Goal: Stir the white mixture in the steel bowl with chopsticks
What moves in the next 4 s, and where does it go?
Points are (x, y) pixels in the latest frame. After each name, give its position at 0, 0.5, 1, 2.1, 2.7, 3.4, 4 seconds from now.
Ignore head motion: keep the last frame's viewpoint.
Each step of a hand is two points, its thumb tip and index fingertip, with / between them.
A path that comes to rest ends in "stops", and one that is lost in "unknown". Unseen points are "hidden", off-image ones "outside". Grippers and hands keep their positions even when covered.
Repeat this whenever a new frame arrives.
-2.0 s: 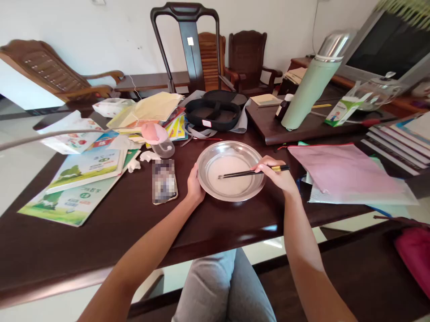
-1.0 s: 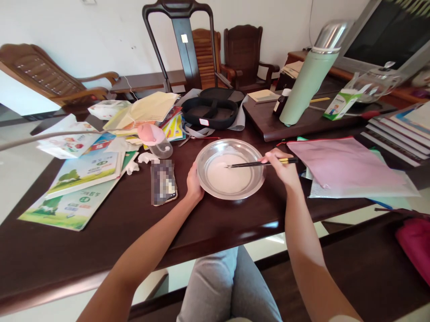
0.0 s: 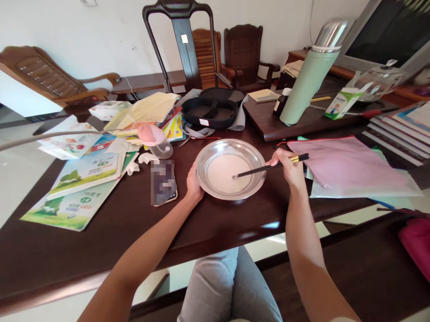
pair of black chopsticks with gold bands: (271, 166) (267, 169) (259, 171) (266, 162) (272, 165) (257, 166) (273, 164)
right hand: (274, 150)/(270, 167) (270, 153)/(267, 169) (261, 159)/(259, 172) (268, 150)/(265, 163) (276, 149)/(272, 166) (261, 157)/(258, 167) (275, 148)/(270, 165)

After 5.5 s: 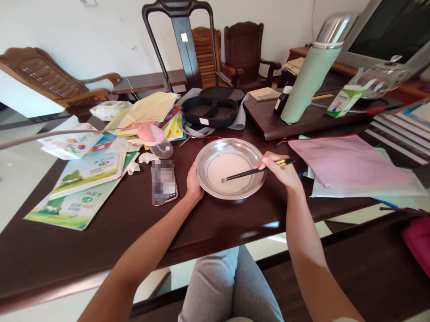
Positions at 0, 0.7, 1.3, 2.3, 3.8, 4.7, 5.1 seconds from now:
pair of black chopsticks with gold bands: (258, 170) (271, 164) (259, 169) (255, 166) (271, 162) (271, 161) (261, 162)
right hand: (261, 158)/(259, 170) (272, 150)/(268, 164) (262, 157)/(260, 170) (259, 158)/(256, 167) (275, 148)/(270, 164) (274, 149)/(268, 163) (265, 153)/(261, 164)

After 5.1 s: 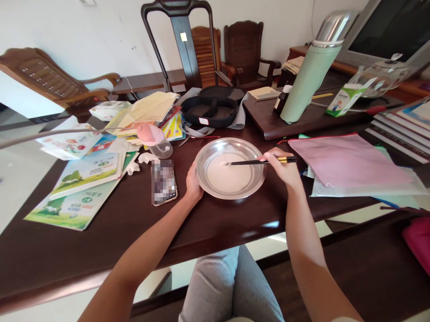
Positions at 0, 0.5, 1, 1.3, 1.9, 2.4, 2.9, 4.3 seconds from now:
pair of black chopsticks with gold bands: (261, 162) (270, 161) (270, 162) (254, 165) (268, 161) (270, 161) (273, 163) (268, 167)
right hand: (264, 153)/(261, 163) (273, 148)/(268, 163) (274, 147)/(267, 162) (257, 159)/(254, 167) (272, 148)/(266, 162) (273, 147)/(268, 163) (276, 147)/(270, 164) (271, 150)/(267, 166)

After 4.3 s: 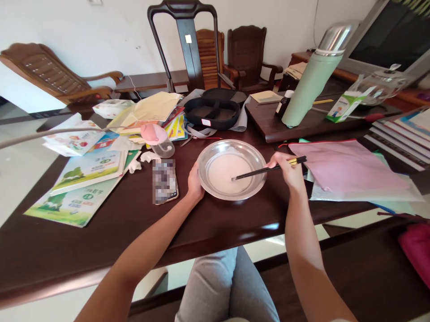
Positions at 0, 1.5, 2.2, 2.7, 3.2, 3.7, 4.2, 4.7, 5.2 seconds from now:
pair of black chopsticks with gold bands: (269, 169) (255, 170) (272, 165) (273, 166) (272, 167) (266, 170) (259, 170) (255, 169) (259, 166)
right hand: (272, 153)/(268, 169) (259, 160)/(257, 170) (275, 150)/(270, 165) (277, 150)/(271, 166) (275, 151)/(270, 167) (269, 154)/(266, 169) (263, 158)/(259, 169) (259, 160)/(257, 169) (262, 157)/(259, 166)

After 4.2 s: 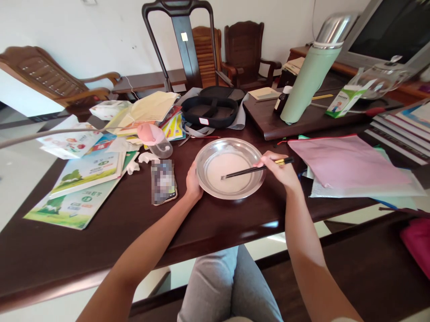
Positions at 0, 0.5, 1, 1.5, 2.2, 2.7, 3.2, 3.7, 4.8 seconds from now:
pair of black chopsticks with gold bands: (257, 168) (253, 167) (257, 164) (264, 162) (255, 169) (253, 168) (254, 166) (257, 164) (271, 165)
right hand: (261, 156)/(258, 167) (257, 158)/(256, 167) (260, 155)/(258, 164) (266, 151)/(263, 162) (258, 159)/(256, 168) (257, 159)/(255, 168) (258, 158)/(256, 167) (261, 155)/(258, 164) (275, 148)/(270, 164)

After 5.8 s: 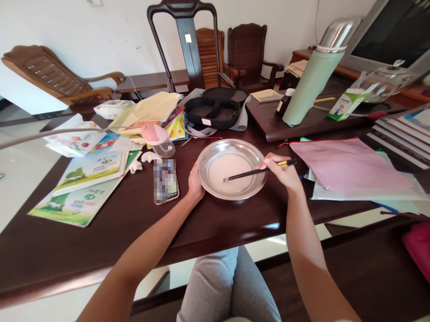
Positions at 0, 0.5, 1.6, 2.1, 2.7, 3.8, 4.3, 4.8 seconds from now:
pair of black chopsticks with gold bands: (260, 170) (256, 170) (272, 164) (274, 165) (258, 171) (265, 163) (268, 162) (270, 163)
right hand: (262, 159)/(260, 170) (260, 161)/(258, 170) (275, 149)/(270, 164) (277, 148)/(272, 165) (261, 160)/(258, 171) (268, 153)/(265, 163) (270, 150)/(267, 162) (273, 150)/(269, 163)

